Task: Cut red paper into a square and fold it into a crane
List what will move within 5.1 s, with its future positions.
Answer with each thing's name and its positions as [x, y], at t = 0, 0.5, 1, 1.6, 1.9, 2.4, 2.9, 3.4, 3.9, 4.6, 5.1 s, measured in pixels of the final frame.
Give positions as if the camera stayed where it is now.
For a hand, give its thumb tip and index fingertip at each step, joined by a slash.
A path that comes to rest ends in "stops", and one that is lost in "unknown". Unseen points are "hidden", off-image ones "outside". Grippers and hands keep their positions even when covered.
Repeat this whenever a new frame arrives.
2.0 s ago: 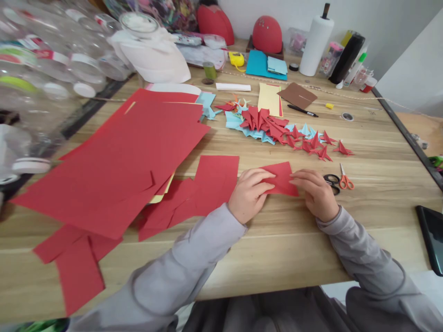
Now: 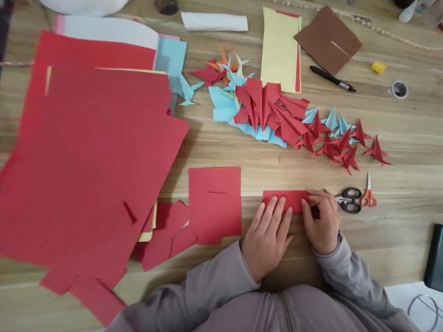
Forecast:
right hand: [305, 202]/[306, 202] [303, 201]/[306, 201] [306, 202]/[311, 198] [305, 203]/[303, 198] [304, 210]/[303, 196] [307, 208]/[302, 196] [306, 208]/[305, 196] [305, 209]/[303, 197] [302, 211]/[300, 199] [302, 210]/[300, 199] [309, 207]/[303, 197]

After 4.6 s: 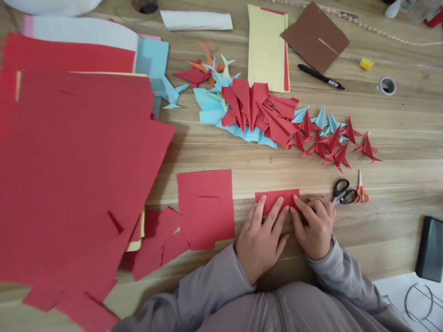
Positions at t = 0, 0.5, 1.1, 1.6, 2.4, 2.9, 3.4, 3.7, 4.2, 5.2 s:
small red paper square: [278, 202] [278, 198] [280, 196] [280, 196] [276, 196] [275, 197] [272, 199] [273, 195] [273, 208] [287, 228]
left hand: [288, 233]/[287, 207] [290, 231]/[289, 204] [288, 230]/[285, 201] [267, 232]/[263, 204] [282, 226]/[278, 202] [279, 228]/[276, 202] [255, 223]/[257, 209] [272, 208]/[270, 201] [280, 223]/[274, 226] [287, 238]/[280, 233]
right hand: [295, 209]/[293, 199] [302, 206]/[296, 197] [281, 221]/[285, 204] [291, 212]/[287, 205] [290, 212]/[287, 205] [286, 214]/[283, 205] [279, 209]/[282, 205] [277, 210]/[278, 200] [279, 231]/[277, 222] [292, 226]/[293, 219]

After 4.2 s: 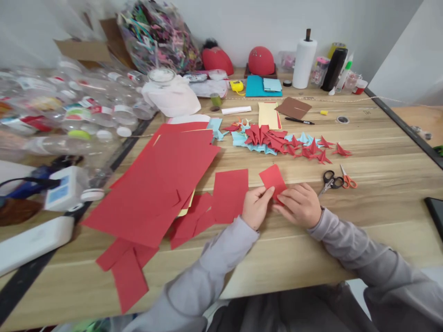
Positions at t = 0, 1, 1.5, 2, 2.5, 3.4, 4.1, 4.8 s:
small red paper square: [273, 182] [285, 193] [281, 206] [284, 206] [284, 214] [282, 198] [271, 197] [279, 210]
left hand: [278, 187]/[277, 200] [283, 194]/[281, 204] [279, 190]/[264, 207] [280, 191]/[278, 204] [284, 201]/[277, 213] [281, 197]/[280, 199] [272, 188]/[268, 188] [280, 199]/[281, 201]
right hand: [280, 201]/[279, 198] [286, 186]/[290, 193] [278, 201]/[275, 197] [282, 193]/[287, 199] [280, 198]/[285, 201] [288, 186]/[292, 190] [286, 194]/[289, 198] [282, 195]/[285, 198]

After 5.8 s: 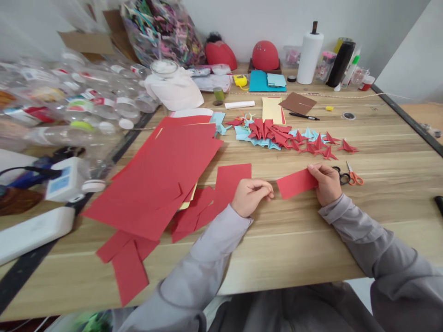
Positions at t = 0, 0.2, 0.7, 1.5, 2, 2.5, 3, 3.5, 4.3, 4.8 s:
small red paper square: [297, 184] [296, 186] [288, 195] [282, 183] [287, 184] [290, 186] [289, 182] [288, 187] [285, 193] [284, 194]
left hand: [272, 188]/[273, 194] [268, 182]/[271, 186] [285, 194]/[283, 195] [278, 185]/[272, 184] [280, 190]/[282, 186] [285, 191]/[283, 192] [285, 189]/[284, 188] [281, 188]/[280, 188] [283, 188]/[280, 183] [282, 188]/[280, 183]
right hand: [308, 166]/[310, 173] [306, 168]/[308, 175] [298, 174]/[303, 182] [290, 192]/[283, 191] [290, 195]/[291, 189] [288, 190]/[295, 193] [292, 181]/[294, 188] [290, 186]/[290, 175] [288, 188]/[287, 189] [288, 189]/[288, 188]

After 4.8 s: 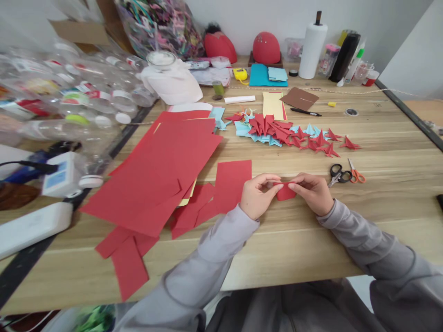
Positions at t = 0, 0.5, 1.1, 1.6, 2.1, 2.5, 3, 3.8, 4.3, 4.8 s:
small red paper square: [285, 191] [285, 191] [284, 193] [285, 194] [285, 193] [286, 191] [287, 188] [292, 184] [292, 183] [286, 190]
left hand: [283, 185]/[281, 180] [284, 186]/[281, 181] [284, 186]/[282, 183] [285, 187]/[283, 183] [286, 187]/[282, 189] [289, 187]/[279, 196] [288, 182]/[287, 191] [288, 181]/[285, 190] [285, 182]/[275, 200] [284, 181]/[281, 189]
right hand: [289, 186]/[289, 186] [290, 186]/[289, 187] [287, 189]/[288, 188] [288, 189]/[288, 191] [289, 188]/[291, 190] [291, 185]/[294, 189] [292, 181]/[297, 186] [296, 177]/[300, 182] [297, 176]/[301, 182] [290, 184]/[295, 191]

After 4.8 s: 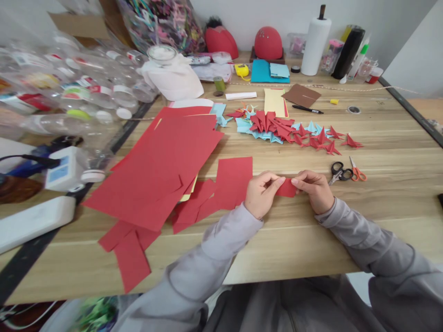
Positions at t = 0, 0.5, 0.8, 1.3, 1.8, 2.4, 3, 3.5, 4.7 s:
small red paper square: [287, 187] [289, 184] [293, 200] [294, 198] [293, 200] [296, 192] [283, 191] [283, 192] [287, 202]
left hand: [285, 178]/[282, 186] [284, 177]/[283, 182] [290, 188]/[285, 196] [289, 188]/[287, 198] [289, 188]/[283, 199] [282, 190]/[281, 199] [284, 181]/[284, 186] [285, 180]/[283, 186] [287, 189]/[283, 200]
right hand: [291, 181]/[296, 188] [295, 176]/[299, 182] [287, 187]/[291, 190] [288, 182]/[294, 187] [288, 182]/[294, 190] [295, 173]/[302, 181] [286, 186]/[287, 189] [288, 187]/[292, 189] [286, 188]/[289, 193]

